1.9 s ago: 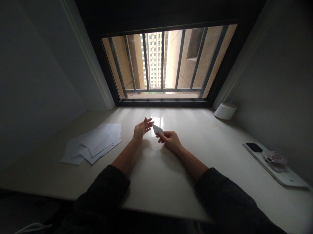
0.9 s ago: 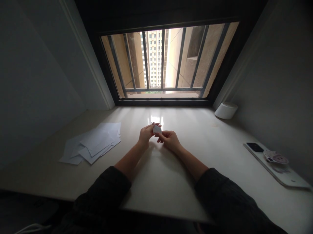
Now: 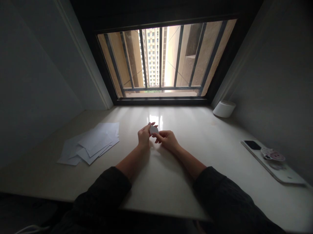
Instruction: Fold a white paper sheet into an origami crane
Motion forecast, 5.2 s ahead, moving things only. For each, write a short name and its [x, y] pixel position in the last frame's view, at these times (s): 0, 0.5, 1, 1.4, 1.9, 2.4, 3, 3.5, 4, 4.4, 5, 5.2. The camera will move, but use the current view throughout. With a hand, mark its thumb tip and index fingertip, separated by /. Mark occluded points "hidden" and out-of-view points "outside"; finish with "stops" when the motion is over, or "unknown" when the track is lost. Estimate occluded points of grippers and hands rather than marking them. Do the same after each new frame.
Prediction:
small folded white origami paper: [154, 129] [156, 128] [154, 129] [154, 129] [158, 124] [157, 125] [158, 125] [156, 126] [156, 123] [155, 122] [157, 126] [157, 126]
left hand: [152, 124]/[154, 123] [157, 124]/[158, 125] [153, 122]/[156, 125] [150, 119]/[155, 123] [156, 123]/[159, 126] [156, 124]/[157, 125] [156, 124]/[157, 125] [154, 124]/[155, 126] [153, 123]/[155, 122] [158, 125]/[154, 117] [158, 127]/[157, 121] [159, 128]/[159, 122]
right hand: [154, 134]/[154, 139] [156, 132]/[155, 138] [155, 134]/[154, 139] [156, 132]/[156, 139] [159, 130]/[159, 121] [159, 130]/[160, 124] [162, 126]/[160, 128] [157, 132]/[159, 125] [162, 128]/[160, 128] [160, 129]/[160, 128] [163, 127]/[163, 127] [164, 129]/[163, 126]

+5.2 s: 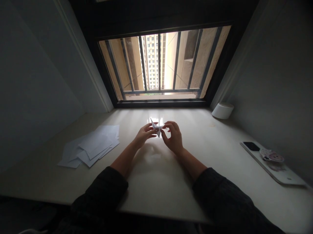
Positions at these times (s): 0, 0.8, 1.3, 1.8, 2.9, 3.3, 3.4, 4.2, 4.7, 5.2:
small folded white origami paper: [156, 128] [156, 133] [152, 133] [154, 132] [155, 130] [155, 129] [155, 129] [153, 129] [152, 127] [156, 129]
left hand: [158, 130]/[158, 124] [158, 138]/[160, 133] [154, 136]/[156, 132] [155, 137]/[156, 132] [153, 132]/[156, 128] [157, 132]/[158, 129] [157, 132]/[158, 130] [155, 132]/[156, 130] [155, 129]/[155, 127] [156, 129]/[158, 131]

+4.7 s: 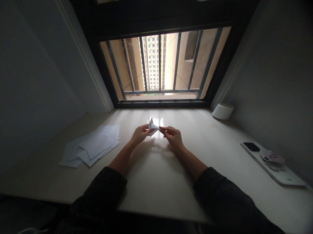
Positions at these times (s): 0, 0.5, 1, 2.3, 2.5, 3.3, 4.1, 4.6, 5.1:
small folded white origami paper: [153, 127] [156, 129] [157, 131] [156, 127] [157, 128] [160, 128] stops
left hand: [155, 129]/[155, 127] [156, 129]/[158, 131] [157, 131]/[158, 129] [157, 127]/[156, 123] [158, 128]/[158, 123] [158, 131]/[159, 125] stops

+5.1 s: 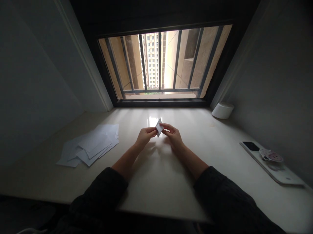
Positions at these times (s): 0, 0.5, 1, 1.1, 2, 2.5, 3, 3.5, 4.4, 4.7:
small folded white origami paper: [159, 128] [160, 129] [159, 128] [159, 128] [159, 130] [159, 130] [159, 132] [158, 132] [156, 134] [156, 135]
left hand: [159, 130]/[160, 128] [160, 131]/[161, 129] [159, 130]/[160, 129] [159, 131]/[160, 129] [157, 129]/[157, 127] [159, 129]/[157, 125] [159, 129]/[159, 130] [158, 128]/[158, 130] [154, 125]/[155, 126] [152, 124]/[155, 128]
right hand: [162, 130]/[161, 125] [161, 132]/[158, 127] [161, 131]/[160, 127] [161, 131]/[161, 127] [161, 130]/[161, 128] [162, 129]/[162, 127] [161, 130]/[161, 127] [160, 129]/[160, 131] [156, 134]/[155, 138] [154, 135]/[154, 139]

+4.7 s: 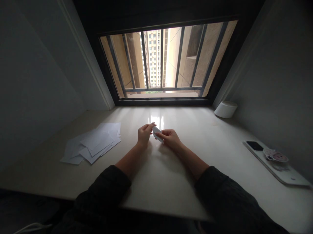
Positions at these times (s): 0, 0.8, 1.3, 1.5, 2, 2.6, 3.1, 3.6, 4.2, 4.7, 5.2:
small folded white origami paper: [157, 133] [158, 131] [157, 131] [162, 127] [163, 125] [160, 128] [160, 126] [160, 129] [161, 126] stops
left hand: [154, 123]/[156, 126] [158, 125]/[159, 128] [144, 117]/[146, 121] [156, 124]/[157, 125] [162, 129]/[163, 132] [158, 131]/[158, 133] [158, 126]/[158, 129] [157, 126]/[156, 126] [161, 130]/[161, 127] stops
right hand: [156, 134]/[156, 138] [157, 133]/[157, 136] [157, 133]/[158, 138] [163, 127]/[161, 131] [165, 126]/[164, 125] [162, 130]/[160, 124] [163, 130]/[161, 124] [162, 134]/[162, 124] [163, 131]/[162, 123] [163, 130]/[162, 125] [163, 130]/[162, 126]

